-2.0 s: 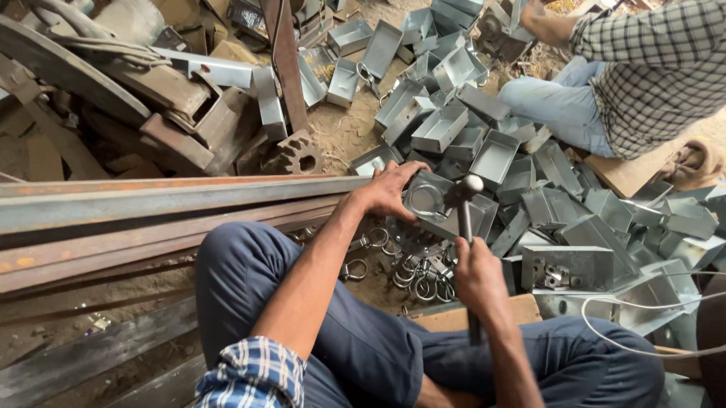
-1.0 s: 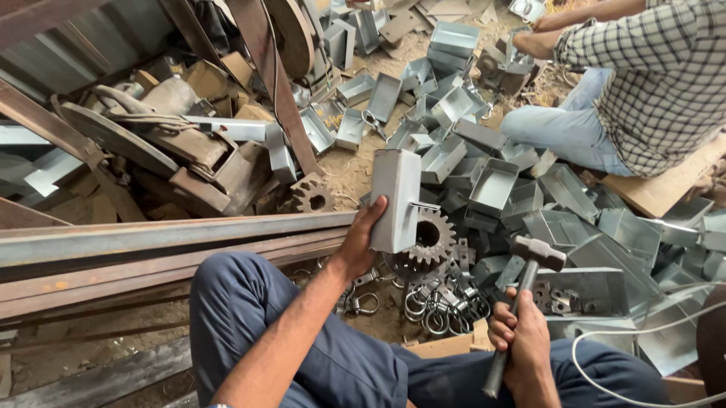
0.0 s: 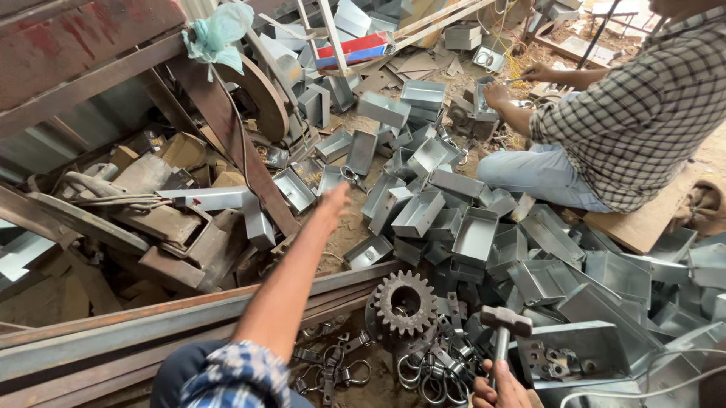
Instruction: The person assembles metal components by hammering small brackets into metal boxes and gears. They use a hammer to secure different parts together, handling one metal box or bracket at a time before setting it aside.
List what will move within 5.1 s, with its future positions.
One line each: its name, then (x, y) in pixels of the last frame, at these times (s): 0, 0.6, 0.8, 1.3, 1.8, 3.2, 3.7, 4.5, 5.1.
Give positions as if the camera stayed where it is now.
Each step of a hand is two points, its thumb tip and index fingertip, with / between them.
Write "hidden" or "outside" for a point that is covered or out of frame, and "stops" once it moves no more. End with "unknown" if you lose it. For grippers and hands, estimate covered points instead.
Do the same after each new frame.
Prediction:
small sledge hammer: (501, 349) (504, 355) (507, 358) (493, 353) (483, 353) (502, 348) (495, 346) (496, 352) (476, 352)
metal box with ring latch: (383, 109) (413, 98) stops
metal bracket with ring: hidden hidden hidden hidden hidden hidden hidden (427, 371) (392, 296)
left hand: (348, 179)/(350, 192) (335, 289)/(332, 293) (340, 300)/(339, 298) (336, 302)/(338, 293) (340, 298)/(337, 292) (379, 334)/(387, 355) (407, 371)/(405, 362) (419, 371)/(416, 368) (355, 289)/(361, 303)
right hand: (503, 362)/(481, 365) (507, 361)/(492, 367) (524, 352)/(494, 369) (524, 345)/(482, 364) (516, 343)/(473, 362) (506, 357)/(483, 359) (500, 349)/(479, 352) (505, 348)/(481, 349) (480, 362)/(460, 369)

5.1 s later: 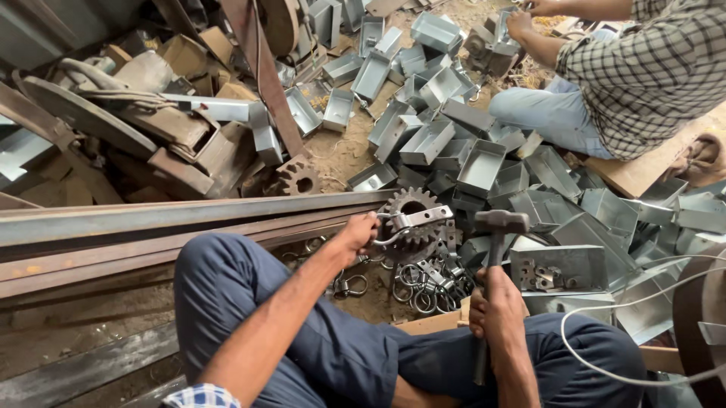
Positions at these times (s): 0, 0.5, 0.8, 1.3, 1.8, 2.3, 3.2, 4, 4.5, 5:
small sledge hammer: (493, 263) (489, 211) (435, 234) (484, 228) (469, 200) (456, 204) (435, 225) (439, 219) (466, 201) (425, 222)
metal bracket with ring: (408, 222) (403, 215) (396, 219) (393, 214) (392, 214) (400, 217) (397, 223) (398, 218) (406, 227) (390, 226)
left hand: (374, 213)/(379, 226) (365, 215)/(373, 228) (364, 214)/(372, 228) (381, 246)/(376, 242) (380, 245)/(377, 242) (392, 233)/(385, 237) (368, 220)/(377, 235) (393, 251)/(385, 251) (388, 216)/(395, 238) (364, 227)/(371, 242)
right hand: (496, 270)/(476, 277) (462, 228)/(463, 237) (427, 239)/(426, 254) (481, 234)/(469, 246) (453, 217)/(450, 224) (449, 213)/(443, 229) (432, 228)/(431, 246) (442, 230)/(448, 239) (457, 215)/(451, 230) (420, 230)/(421, 248)

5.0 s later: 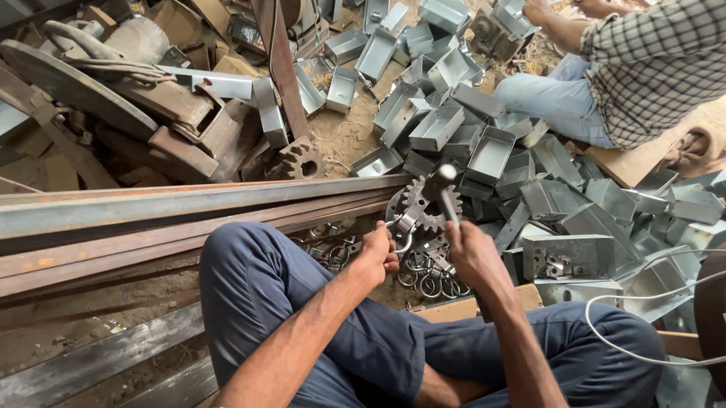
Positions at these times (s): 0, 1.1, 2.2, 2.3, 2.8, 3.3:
small sledge hammer: (451, 221) (491, 196) (467, 231) (472, 231) (457, 241) (445, 248)
metal bracket with ring: (406, 222) (414, 210) (414, 220) (411, 219) (407, 218) (422, 224)
left hand: (378, 222)/(386, 238) (388, 219)/(391, 237) (406, 250)/(395, 250) (404, 250)/(390, 253) (411, 253)/(390, 217) (422, 223)/(433, 226)
right hand: (447, 229)/(446, 248) (483, 211)/(474, 225) (463, 235)/(456, 250) (474, 237)/(461, 255) (458, 248)/(447, 263) (450, 259)/(457, 252)

